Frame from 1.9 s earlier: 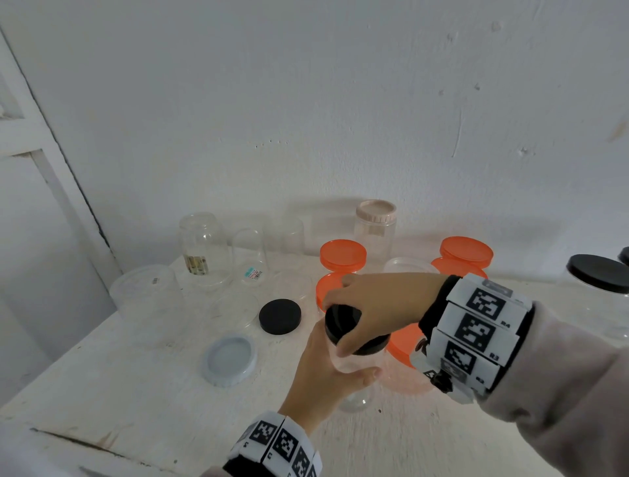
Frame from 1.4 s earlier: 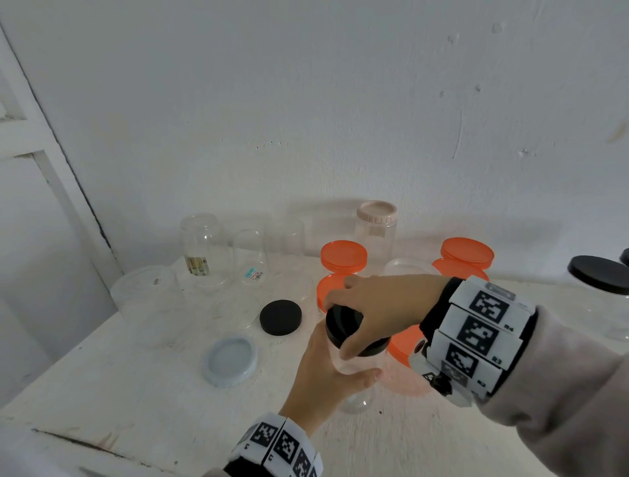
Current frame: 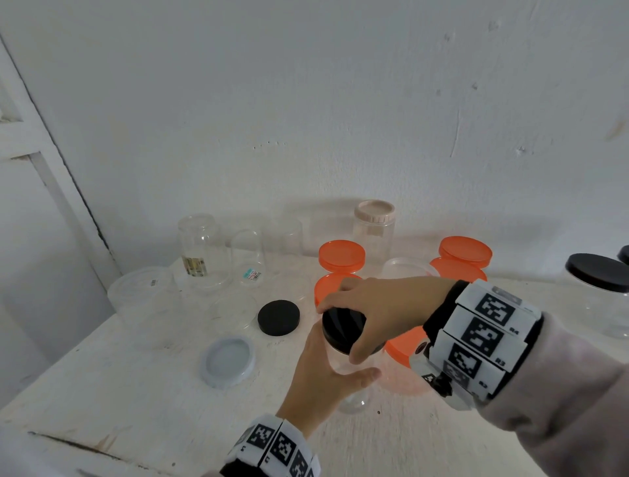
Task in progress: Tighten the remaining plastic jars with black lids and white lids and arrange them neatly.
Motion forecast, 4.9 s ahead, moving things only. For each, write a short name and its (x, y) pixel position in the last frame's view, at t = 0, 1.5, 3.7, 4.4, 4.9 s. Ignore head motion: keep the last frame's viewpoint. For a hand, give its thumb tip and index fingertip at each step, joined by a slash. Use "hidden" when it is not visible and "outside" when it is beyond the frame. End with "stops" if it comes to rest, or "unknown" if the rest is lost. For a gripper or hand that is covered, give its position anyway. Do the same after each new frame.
left hand: (382, 370)/(348, 313) (281, 327)/(280, 292) (173, 300)/(141, 299) (174, 304)/(138, 275) (173, 309)/(131, 277)
right hand: (345, 360)/(314, 309) (322, 340)/(330, 293) unknown

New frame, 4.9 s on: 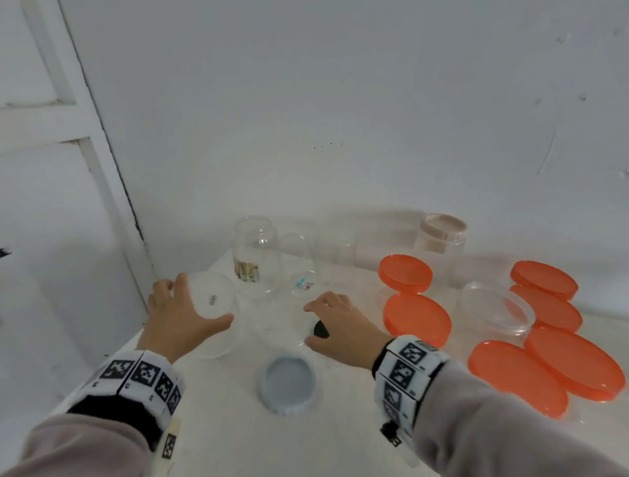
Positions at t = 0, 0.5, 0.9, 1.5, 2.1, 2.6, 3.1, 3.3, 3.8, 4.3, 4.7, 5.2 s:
wide translucent plastic tub: (211, 315) (200, 310) (191, 321) (263, 323) (376, 344) (399, 375) (395, 387) (398, 390) (401, 404) (400, 403) stops
translucent plastic lid: (287, 323) (287, 320) (294, 316) (356, 289) (438, 303) (459, 321) (427, 332) (412, 350) (390, 365) stops
left hand: (230, 319)/(187, 280) (223, 334)/(172, 284) (207, 351)/(161, 284) (271, 332)/(212, 305) (374, 370)/(334, 339) (409, 432)/(356, 367) (402, 449)/(369, 354) (417, 439)/(377, 339) (426, 432)/(387, 340) (428, 433)/(391, 344) (428, 429)/(397, 345) (428, 433)/(390, 343)
right hand: (305, 338)/(303, 306) (263, 357)/(276, 310) (271, 351)/(279, 294) (347, 330)/(350, 258) (438, 342)/(428, 256) (467, 367)/(445, 272) (444, 386)/(412, 289) (435, 405)/(390, 306) (411, 410)/(357, 330) (401, 410)/(357, 335) (392, 411)/(354, 327) (399, 414)/(357, 331)

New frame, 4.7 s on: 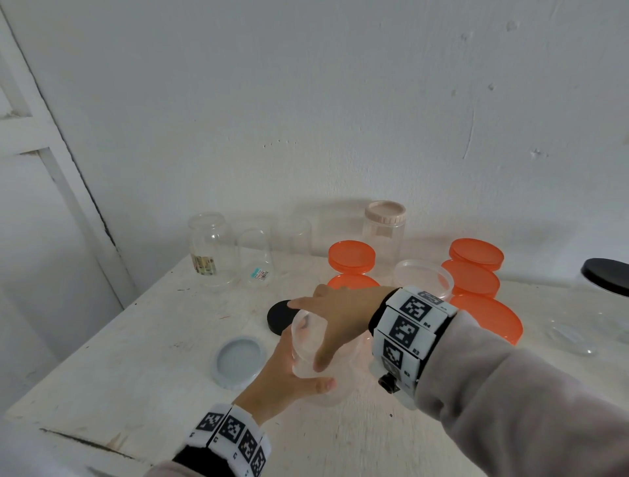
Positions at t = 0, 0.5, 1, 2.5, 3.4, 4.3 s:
wide translucent plastic tub: (323, 365) (323, 365) (324, 368) (565, 379) stops
translucent plastic lid: (323, 336) (323, 338) (324, 337) (576, 356) stops
bluish-white screw lid: (239, 361) (239, 361) (239, 361) (234, 347) (216, 342) (217, 346)
left hand: (342, 383)/(322, 316) (340, 386)/(318, 316) (341, 387)/(313, 312) (253, 348)/(241, 321) (240, 340)/(227, 313) (241, 348)/(226, 314)
right hand: (312, 371)/(289, 304) (319, 374)/(292, 308) (306, 369)/(300, 306) (535, 384)/(554, 324) (280, 257)/(284, 229) (199, 263)/(206, 226)

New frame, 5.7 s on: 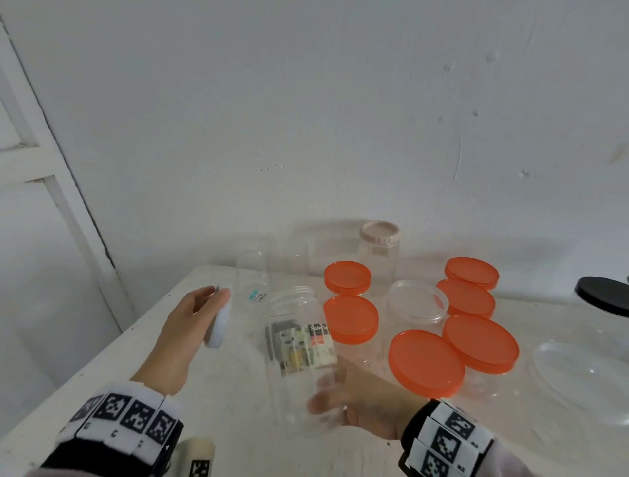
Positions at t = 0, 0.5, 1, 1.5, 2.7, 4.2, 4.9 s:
clear jar with printed label: (302, 360) (296, 363) (317, 369) (324, 375) stops
bluish-white screw lid: (217, 318) (272, 307) (307, 320) (326, 329) (316, 337) stops
left hand: (227, 290)/(226, 309) (291, 303)/(278, 272) (335, 326)/(317, 288) (353, 338)/(337, 295) (331, 390)/(309, 319) stops
right hand: (307, 415)/(304, 368) (309, 429)/(307, 348) (311, 393)/(317, 315) (314, 397)/(320, 320) (322, 366)/(280, 309) (306, 367)/(279, 312) (297, 365)/(285, 310)

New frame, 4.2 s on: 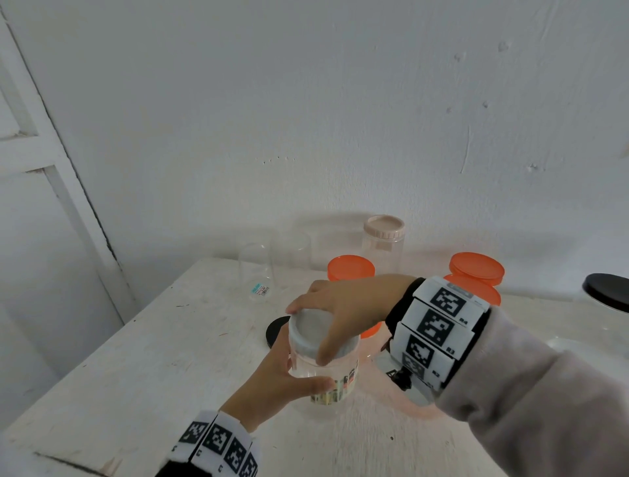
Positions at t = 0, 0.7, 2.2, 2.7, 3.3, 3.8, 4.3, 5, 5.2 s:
clear jar with printed label: (324, 370) (324, 370) (224, 345) (171, 299) (173, 293) (180, 293) stops
bluish-white screw lid: (322, 332) (322, 330) (214, 316) (161, 274) (165, 269) (170, 267) stops
tall clear jar with teal sticker: hidden hidden (235, 263) (234, 269) (228, 277) (248, 277) (315, 295) (345, 326) (341, 352)
small black screw lid: (280, 333) (280, 333) (280, 333) (280, 333) (280, 333) (280, 333) (280, 333) (282, 337) (274, 315)
left hand: (334, 383)/(316, 315) (335, 382)/(314, 315) (226, 374)/(203, 312) (185, 304)/(152, 274) (189, 298)/(153, 275) (195, 295)/(145, 269) (272, 304)/(263, 275) (296, 348)/(278, 322) (289, 321)/(269, 301)
right hand: (311, 361)/(284, 306) (302, 360)/(289, 303) (267, 283)/(268, 272) (233, 274)/(248, 263) (222, 278)/(248, 282) (260, 278)/(262, 295) (337, 294)/(315, 311) (344, 353)/(341, 336) (329, 397)/(338, 330)

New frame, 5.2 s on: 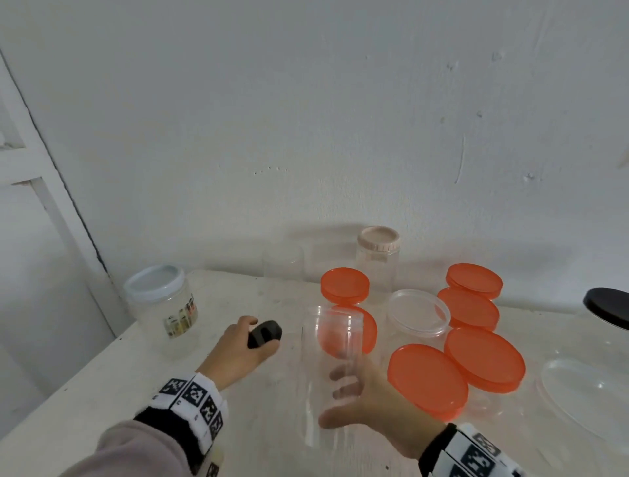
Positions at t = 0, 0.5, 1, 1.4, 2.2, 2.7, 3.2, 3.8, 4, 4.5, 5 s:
tall clear jar with teal sticker: (331, 379) (334, 397) (342, 416) (342, 416) (331, 418) stops
small black screw lid: (263, 334) (311, 326) (344, 359) (342, 362) (333, 366) stops
left hand: (279, 340)/(259, 318) (330, 340)/(322, 311) (366, 389)/(350, 320) (365, 395)/(341, 314) (354, 426)/(333, 347) (352, 427)/(333, 354) (353, 426)/(334, 356) stops
right hand: (318, 428)/(329, 351) (327, 457)/(338, 354) (327, 416)/(342, 346) (327, 419)/(341, 343) (323, 404)/(301, 332) (315, 403)/(314, 343) (334, 408)/(306, 346) (300, 392)/(328, 347) (318, 402)/(311, 345) (315, 401)/(313, 358) (317, 406)/(310, 349)

